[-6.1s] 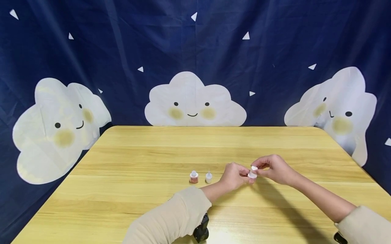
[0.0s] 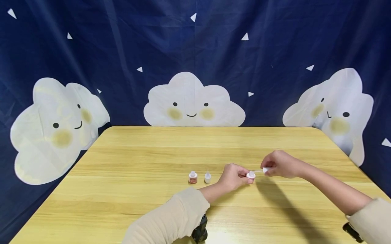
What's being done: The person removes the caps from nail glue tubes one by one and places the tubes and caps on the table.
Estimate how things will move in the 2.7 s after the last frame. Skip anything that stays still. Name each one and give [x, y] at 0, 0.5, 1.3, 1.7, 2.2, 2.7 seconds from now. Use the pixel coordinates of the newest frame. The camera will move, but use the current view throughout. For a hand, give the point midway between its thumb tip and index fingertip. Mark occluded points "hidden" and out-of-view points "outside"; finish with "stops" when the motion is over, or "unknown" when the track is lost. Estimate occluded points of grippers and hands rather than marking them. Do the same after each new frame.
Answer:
white nail glue cap with brush: [267, 170] [266, 173] [264, 176] stops

